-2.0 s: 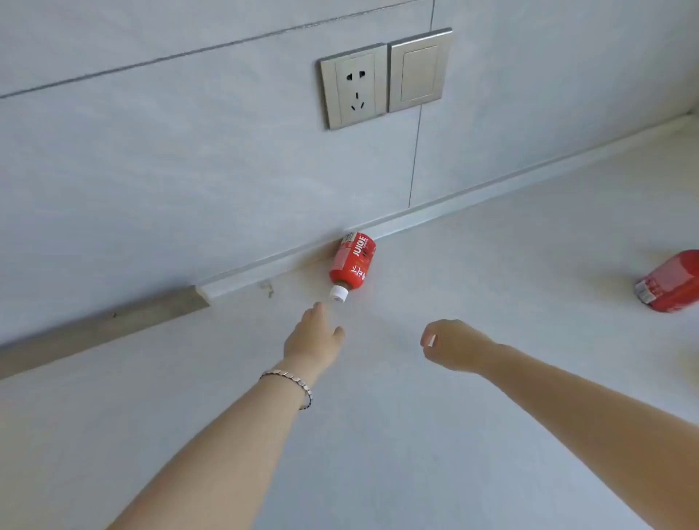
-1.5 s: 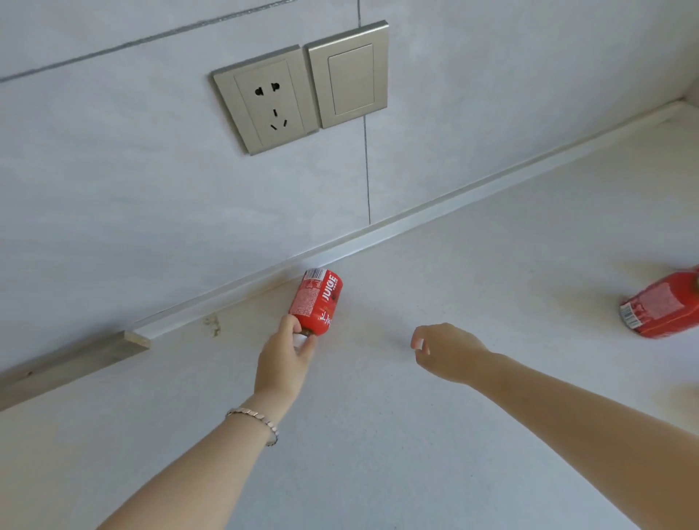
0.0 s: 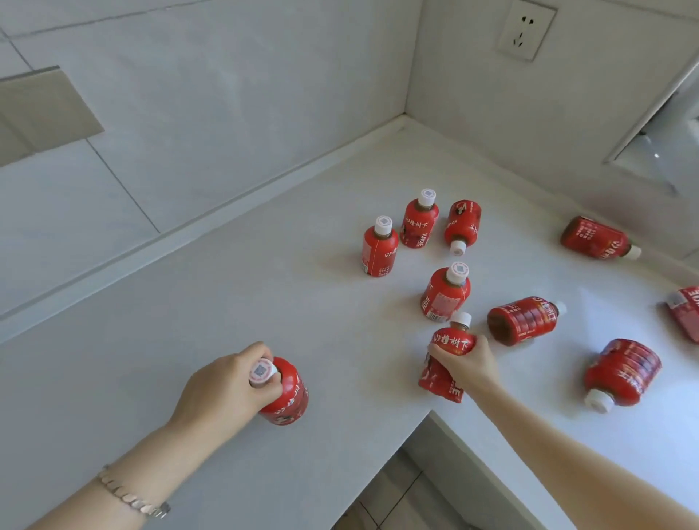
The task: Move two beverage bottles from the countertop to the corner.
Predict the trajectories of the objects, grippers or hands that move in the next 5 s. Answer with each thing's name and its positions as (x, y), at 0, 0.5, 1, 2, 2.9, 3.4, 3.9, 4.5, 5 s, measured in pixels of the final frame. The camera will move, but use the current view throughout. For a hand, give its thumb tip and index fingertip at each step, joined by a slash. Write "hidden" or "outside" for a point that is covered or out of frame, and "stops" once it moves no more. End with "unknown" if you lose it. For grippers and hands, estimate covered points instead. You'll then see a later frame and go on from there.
red juice bottle with white cap: (280, 391) outside outside outside stops
red juice bottle with white cap: (448, 358) (125, 477) outside outside stops
red juice bottle with white cap: (379, 248) (379, 248) (379, 248) (379, 248) (379, 248) (380, 251) (369, 281) outside outside
red juice bottle with white cap: (446, 293) (446, 293) (446, 293) (446, 293) (446, 293) (447, 294) (436, 298) (113, 426) outside
left hand: (276, 366)/(267, 365) outside outside outside (309, 340)/(307, 348) (392, 237)/(379, 217) (374, 268)/(368, 255) outside outside
right hand: (428, 344)/(458, 338) outside/(87, 446) outside outside (453, 281)/(459, 259) (450, 285)/(457, 273) (429, 289)/(437, 275) (63, 439)/(75, 413) outside

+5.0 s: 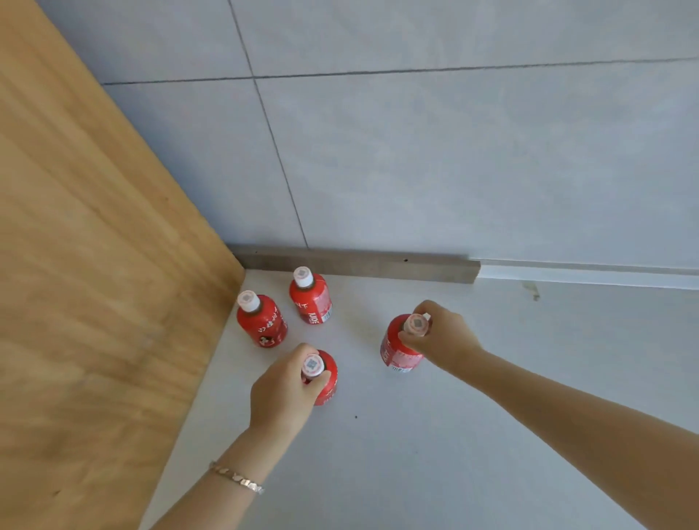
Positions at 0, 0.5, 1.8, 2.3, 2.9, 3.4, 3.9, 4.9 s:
red juice bottle with white cap: (320, 377) (307, 355) hidden hidden hidden (298, 351) stops
red juice bottle with white cap: (403, 342) (365, 305) stops
red juice bottle with white cap: outside outside outside outside outside outside (372, 432) (323, 418)
red juice bottle with white cap: hidden hidden outside outside outside outside (486, 403) (371, 352)
left hand: (328, 367)/(318, 354) (307, 345)/(293, 321) outside outside outside outside (386, 405)/(360, 401) (328, 394)/(308, 386)
right hand: (401, 334)/(410, 322) (376, 325)/(379, 315) outside outside outside outside (496, 427)/(499, 376) (415, 393)/(413, 369)

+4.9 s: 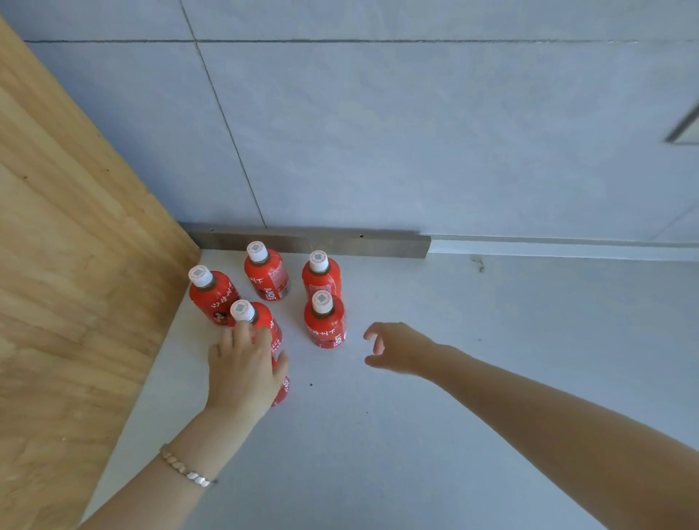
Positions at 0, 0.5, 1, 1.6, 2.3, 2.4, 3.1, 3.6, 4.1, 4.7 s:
red juice bottle with white cap: (278, 385) hidden hidden hidden hidden hidden hidden hidden hidden (262, 389)
red juice bottle with white cap: outside outside outside outside outside outside outside outside outside (334, 463)
red juice bottle with white cap: outside outside outside outside outside outside outside outside outside (388, 345)
left hand: (281, 360)/(261, 353) (629, 403)/(624, 404) outside outside outside outside outside outside outside (344, 437)/(329, 447)
right hand: (365, 356)/(365, 336) outside outside outside outside outside outside outside outside (386, 327)/(399, 316)

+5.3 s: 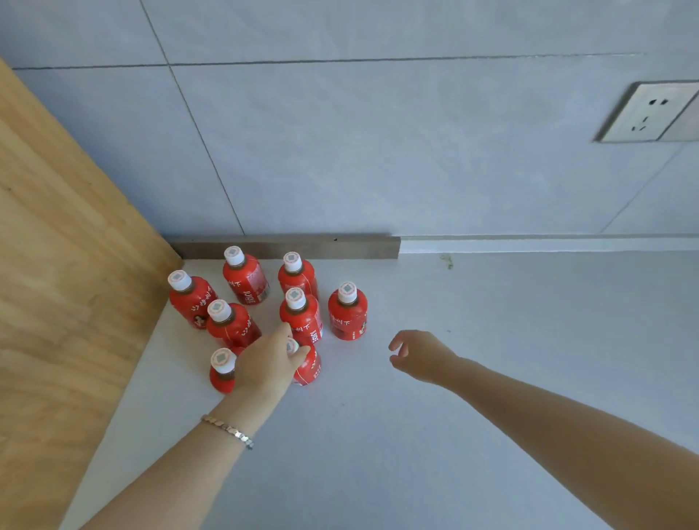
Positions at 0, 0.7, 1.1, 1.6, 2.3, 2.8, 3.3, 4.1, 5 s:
red juice bottle with white cap: outside outside outside outside outside outside outside (409, 476) hidden
red juice bottle with white cap: hidden hidden hidden hidden hidden hidden hidden (555, 486) (347, 369)
left hand: (307, 338)/(289, 343) (698, 469)/(689, 466) outside outside unknown
right hand: (393, 354)/(391, 347) outside unknown

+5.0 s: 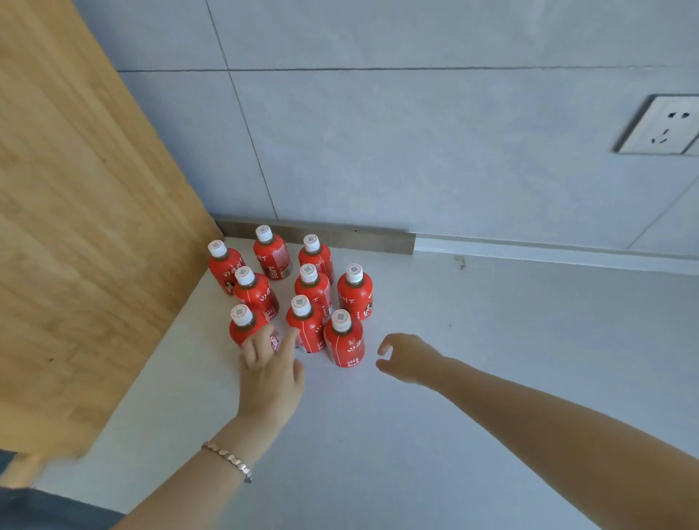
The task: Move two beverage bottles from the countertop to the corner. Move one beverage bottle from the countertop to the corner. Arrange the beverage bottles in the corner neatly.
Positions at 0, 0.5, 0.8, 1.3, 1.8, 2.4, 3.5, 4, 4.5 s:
red juice bottle with white cap: outside outside outside outside outside outside (384, 343) (378, 326) hidden
left hand: (292, 372)/(291, 345) (677, 434)/(670, 440) outside outside outside outside (235, 377)/(237, 382) (204, 290)/(209, 289) (236, 243)/(227, 244)
right hand: (379, 358)/(379, 350) outside outside outside outside outside (386, 355)/(394, 320) (351, 300)/(362, 287) (256, 233)/(275, 213)

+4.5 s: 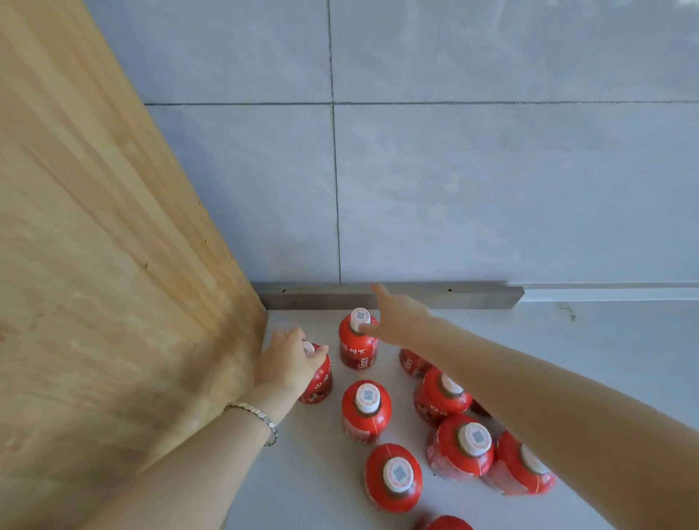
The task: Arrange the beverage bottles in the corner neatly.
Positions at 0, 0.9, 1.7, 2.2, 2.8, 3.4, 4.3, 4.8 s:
red juice bottle with white cap: (315, 373) (289, 308) stops
red juice bottle with white cap: (357, 339) (324, 309) (336, 310) (334, 311) (328, 307) stops
red juice bottle with white cap: (366, 410) (366, 410) (366, 410) (366, 410) (366, 410) (376, 404) (280, 346) (285, 345)
red juice bottle with white cap: (414, 361) (414, 361) (414, 340) (366, 309) stops
red juice bottle with white cap: (442, 394) (442, 394) (442, 394) (442, 394) (406, 323) (404, 310) stops
red juice bottle with white cap: (496, 387) (496, 387) (496, 387) (496, 387) (496, 387) (497, 386) (331, 351) (323, 346)
left hand: (326, 341)/(305, 340) (304, 311)/(276, 293) (334, 301)/(330, 278) (329, 299)/(329, 279) (325, 301)/(328, 272) (397, 406)/(373, 375) (288, 339)/(259, 325) (293, 333)/(275, 331)
right hand: (357, 325)/(368, 288) (315, 291)/(336, 286) (408, 326)/(414, 313) (391, 323)/(391, 293) (403, 316)/(418, 309) (494, 360)/(497, 335) (323, 339)/(332, 325) (310, 359)/(334, 328)

